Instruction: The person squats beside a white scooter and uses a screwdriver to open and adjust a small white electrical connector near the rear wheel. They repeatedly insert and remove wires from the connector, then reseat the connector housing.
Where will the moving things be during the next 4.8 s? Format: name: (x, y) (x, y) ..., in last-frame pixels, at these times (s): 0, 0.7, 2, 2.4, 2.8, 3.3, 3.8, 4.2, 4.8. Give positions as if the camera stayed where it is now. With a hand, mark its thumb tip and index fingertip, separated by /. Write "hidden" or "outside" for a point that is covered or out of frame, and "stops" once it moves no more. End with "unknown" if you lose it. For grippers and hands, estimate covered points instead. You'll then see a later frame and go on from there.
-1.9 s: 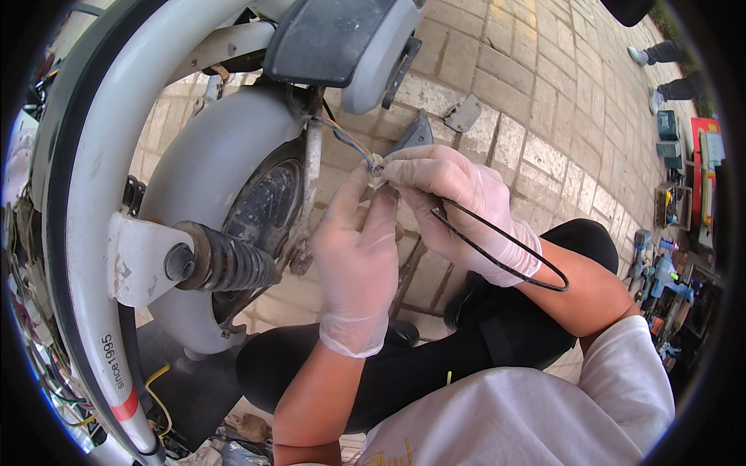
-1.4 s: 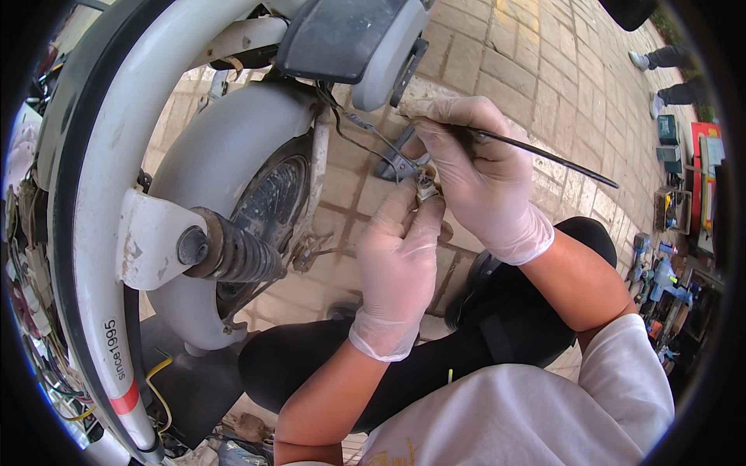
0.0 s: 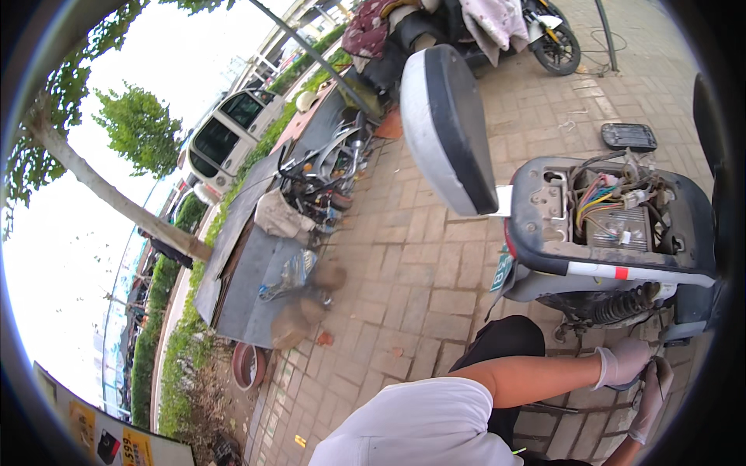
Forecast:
small white electrical connector: hidden hidden hidden hidden hidden hidden (640, 343) (641, 356) (639, 359)
bent black wire pick tool: (659, 375) (660, 353) hidden hidden hidden hidden (665, 400) (681, 375) (677, 383)
left hand: (636, 367)/(635, 365) (639, 358)/(638, 355) (649, 366)/(649, 371) (644, 353)/(646, 351) (640, 347)/(645, 331) (637, 342)/(642, 332) (643, 351)/(643, 344) (641, 364)/(647, 357) (637, 365)/(644, 359)
right hand: (657, 365)/(655, 362) (655, 347)/(654, 338) (665, 361)/(662, 359) (641, 366)/(641, 363) (587, 387)/(584, 383) (581, 397)/(578, 387) (645, 387)/(641, 381) (664, 360)/(660, 357) (659, 366)/(659, 359)

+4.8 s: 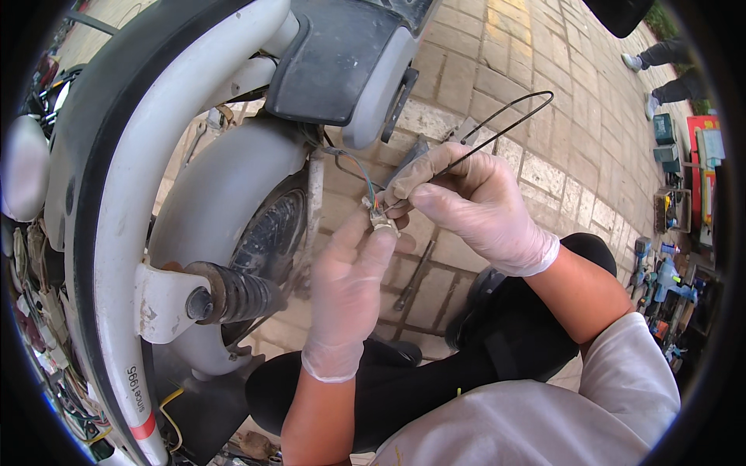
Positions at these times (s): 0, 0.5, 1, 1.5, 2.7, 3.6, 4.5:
small white electrical connector: (381, 219) (379, 221) (380, 219) (380, 215) hidden (360, 217) (362, 216)
bent black wire pick tool: (490, 140) (484, 149) (496, 184) (495, 176) hidden (479, 140) (494, 170)
left hand: (390, 231)/(389, 197) (389, 233)/(393, 209) (393, 233)/(391, 197) (393, 229)/(393, 194) (370, 183)/(358, 153) (379, 225)/(361, 198) (377, 227)/(356, 194)
right hand: (417, 194)/(402, 184) (415, 201)/(398, 195) (410, 213)/(391, 199) (407, 200)/(397, 184) (379, 163)/(365, 148) (394, 203)/(388, 194) (394, 213)/(386, 202)

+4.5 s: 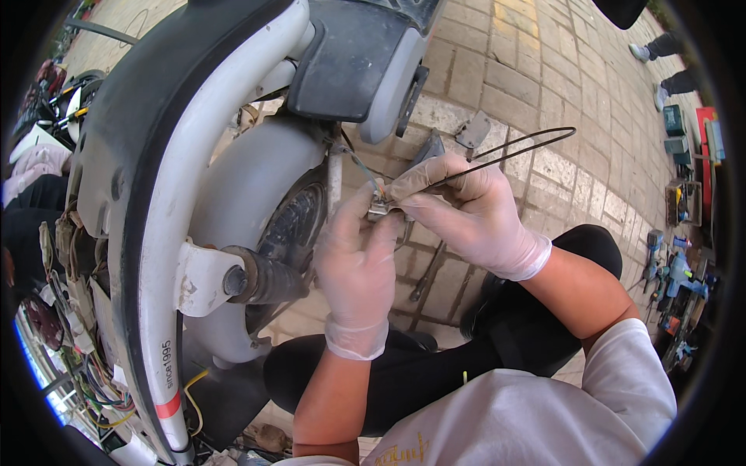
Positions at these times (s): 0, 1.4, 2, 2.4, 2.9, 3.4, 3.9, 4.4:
small white electrical connector: (379, 205) (379, 202) (378, 201) (376, 200) (378, 201) (408, 212) (367, 200) (368, 199)
bent black wire pick tool: (499, 160) (514, 209) (506, 156) (515, 168) (515, 185) (528, 151) (518, 162) (506, 153)
left hand: (393, 216)/(372, 185) (400, 208)/(379, 189) (396, 208)/(378, 184) (397, 207)/(377, 180) (395, 208)/(375, 186) (422, 220)/(403, 200) (390, 203)/(366, 174) (383, 206)/(357, 183)
right hand: (408, 201)/(401, 192) (404, 203)/(402, 196) (398, 195)/(396, 179) (403, 197)/(401, 185) (399, 200)/(398, 194) (408, 156)/(409, 139) (402, 196)/(398, 184) (396, 196)/(394, 188)

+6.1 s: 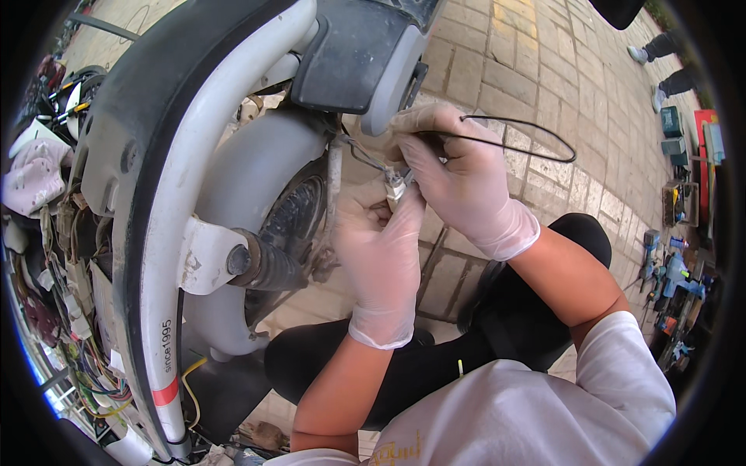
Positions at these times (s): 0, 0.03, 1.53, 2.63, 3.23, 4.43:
small white electrical connector: (395, 186) (398, 191) (402, 196) (373, 188) (361, 197) (353, 208)
bent black wire pick tool: (501, 144) (510, 131) (544, 87) (577, 189) (517, 206) (470, 210)
left hand: (413, 189)/(395, 174) (413, 189)/(396, 172) (411, 201)/(404, 185) (387, 198)/(361, 157) (379, 204)/(359, 166) (377, 208)/(352, 170)
right hand: (396, 143)/(396, 127) (398, 146)/(398, 132) (443, 91)/(441, 82) (462, 199)/(451, 182) (415, 222)/(410, 208) (399, 218)/(397, 203)

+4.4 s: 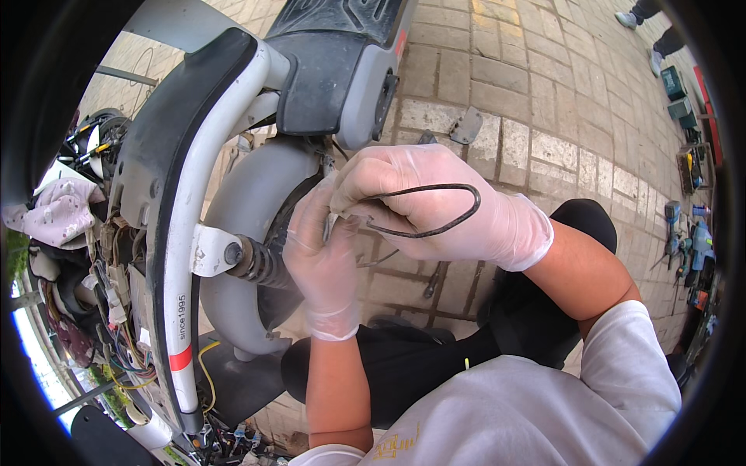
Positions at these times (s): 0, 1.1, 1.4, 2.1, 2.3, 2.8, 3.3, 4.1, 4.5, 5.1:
bent black wire pick tool: (420, 200) (390, 198) (440, 183) (426, 199) (414, 198) (409, 191) (390, 172) (357, 183) (478, 152) (476, 218)
left hand: (357, 211)/(331, 182) (347, 224)/(334, 190) (344, 218)/(327, 182) (347, 213)/(332, 181) (346, 214)/(331, 181) (346, 217)/(332, 181) (350, 217)/(336, 183) (348, 223)/(336, 191) (339, 220)/(320, 184) (351, 209)/(325, 178)
right hand: (360, 215)/(348, 202) (364, 218)/(355, 208) (363, 217)/(354, 208) (370, 214)/(354, 202) (364, 215)/(351, 202) (371, 214)/(356, 196) (369, 206)/(359, 195) (361, 214)/(357, 201) (370, 203)/(362, 194) (372, 219)/(361, 210)

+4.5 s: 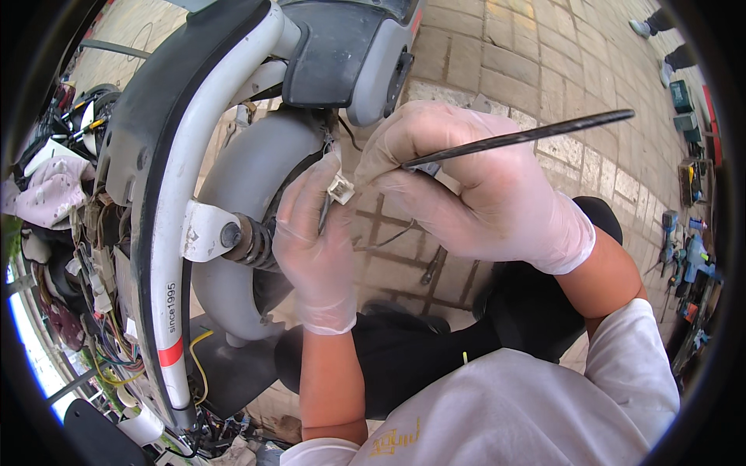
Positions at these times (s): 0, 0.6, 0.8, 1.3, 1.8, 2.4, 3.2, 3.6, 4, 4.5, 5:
small white electrical connector: (340, 190) (347, 183) (354, 182) (358, 176) (361, 176) (363, 179) (369, 191) (359, 192) (359, 194) (367, 196) (365, 197)
bent black wire pick tool: (513, 139) (504, 209) (512, 210) (507, 238) (494, 216) (482, 161) (431, 112) (468, 177) (455, 192) (443, 133) (408, 133)
left hand: (346, 201)/(329, 160) (360, 189)/(335, 154) (362, 191)/(339, 153) (367, 189)/(342, 148) (367, 188)/(346, 148) (373, 190)/(354, 152) (365, 201)/(356, 162) (366, 194)/(347, 157) (369, 195)/(349, 162) (364, 203)/(354, 165) (363, 204)/(353, 170)
right hand: (390, 184)/(383, 173) (388, 202)/(380, 191) (395, 199)/(380, 190) (405, 204)/(372, 190) (391, 194)/(374, 188) (391, 177)/(375, 166) (386, 175)/(386, 166) (383, 190)/(376, 173) (389, 194)/(369, 179) (393, 186)/(378, 172) (375, 183)/(380, 173)

